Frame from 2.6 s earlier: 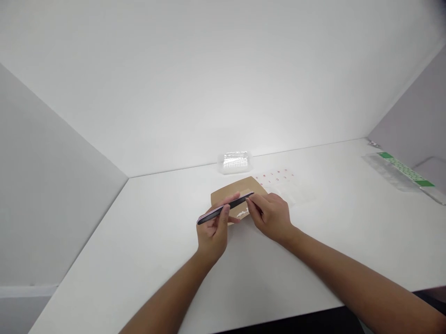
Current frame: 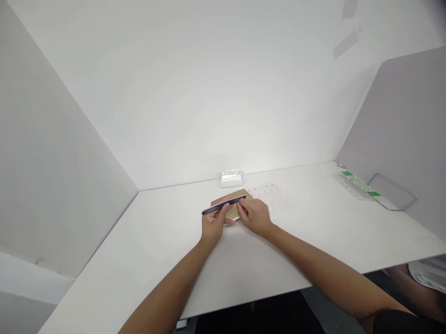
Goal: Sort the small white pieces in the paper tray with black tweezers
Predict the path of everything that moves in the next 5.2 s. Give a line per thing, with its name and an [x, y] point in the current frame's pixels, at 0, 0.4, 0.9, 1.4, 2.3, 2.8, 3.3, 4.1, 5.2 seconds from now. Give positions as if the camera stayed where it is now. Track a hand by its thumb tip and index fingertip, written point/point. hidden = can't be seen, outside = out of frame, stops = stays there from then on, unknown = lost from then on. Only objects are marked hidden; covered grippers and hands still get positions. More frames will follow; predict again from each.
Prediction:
black nail file: [224, 205] [224, 205] [229, 212] [231, 212] [232, 212] [233, 212] [232, 213] [228, 210] [226, 215]
left hand: [230, 205]/[231, 199] [231, 205]/[231, 199] [235, 211]/[237, 202] [235, 213]/[240, 205] [236, 214]/[240, 206] [237, 213]/[240, 205] [238, 213]/[239, 205] [233, 208]/[234, 203] [230, 214]/[231, 208]

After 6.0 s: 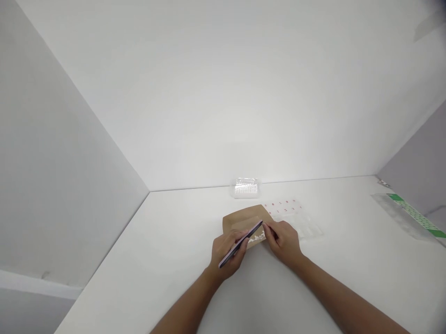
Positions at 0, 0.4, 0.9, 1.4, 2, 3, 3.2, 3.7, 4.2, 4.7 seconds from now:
right hand: [266, 227]/[268, 236] [264, 228]/[267, 237] [262, 231]/[264, 241] [264, 231]/[268, 242] [264, 228]/[268, 238] [268, 225]/[272, 236] [270, 223]/[275, 235] [268, 225]/[270, 236] [264, 228]/[267, 239] [259, 232]/[263, 243]

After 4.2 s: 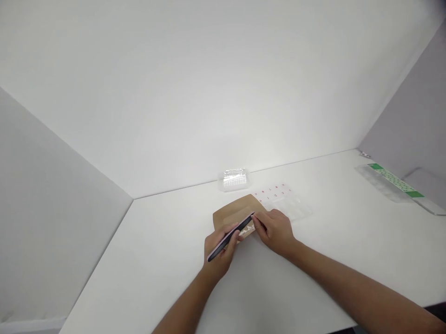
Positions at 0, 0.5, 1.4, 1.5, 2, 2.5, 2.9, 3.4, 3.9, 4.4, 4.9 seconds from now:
left hand: [237, 233]/[239, 226] [237, 234]/[240, 225] [238, 238]/[242, 227] [238, 238]/[242, 227] [239, 241]/[243, 230] [241, 242]/[245, 231] [240, 240]/[244, 230] [239, 239]/[243, 229] [238, 238]/[241, 229] [236, 235]/[239, 225] [236, 235]/[240, 225]
right hand: [254, 219]/[259, 230] [249, 224]/[255, 234] [249, 228]/[253, 238] [251, 225]/[255, 234] [255, 224]/[258, 232] [254, 224]/[258, 233] [253, 229]/[256, 236] [252, 226]/[255, 233] [252, 225]/[256, 234] [249, 224]/[253, 234] [247, 224]/[252, 233]

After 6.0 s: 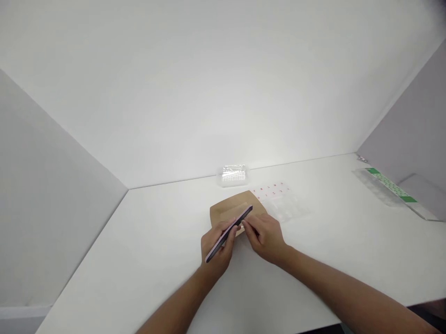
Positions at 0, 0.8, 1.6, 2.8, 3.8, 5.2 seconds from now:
right hand: [248, 220]/[251, 230] [246, 216]/[250, 227] [255, 205]/[260, 218] [257, 207]/[265, 219] [254, 209]/[258, 218] [290, 184]/[288, 188]

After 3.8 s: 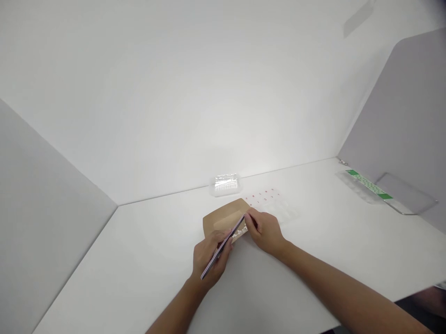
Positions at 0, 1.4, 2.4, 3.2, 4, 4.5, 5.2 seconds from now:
clear plastic sheet with pink pieces: [272, 206] [272, 209] [297, 198] [299, 197] [300, 200] [301, 202] [295, 205]
left hand: [228, 244]/[232, 233] [227, 241]/[230, 230] [224, 234]/[225, 225] [227, 238]/[230, 229] stops
right hand: [246, 217]/[251, 226] [280, 190]/[279, 194] [312, 172]/[307, 179] [327, 169]/[320, 176] unknown

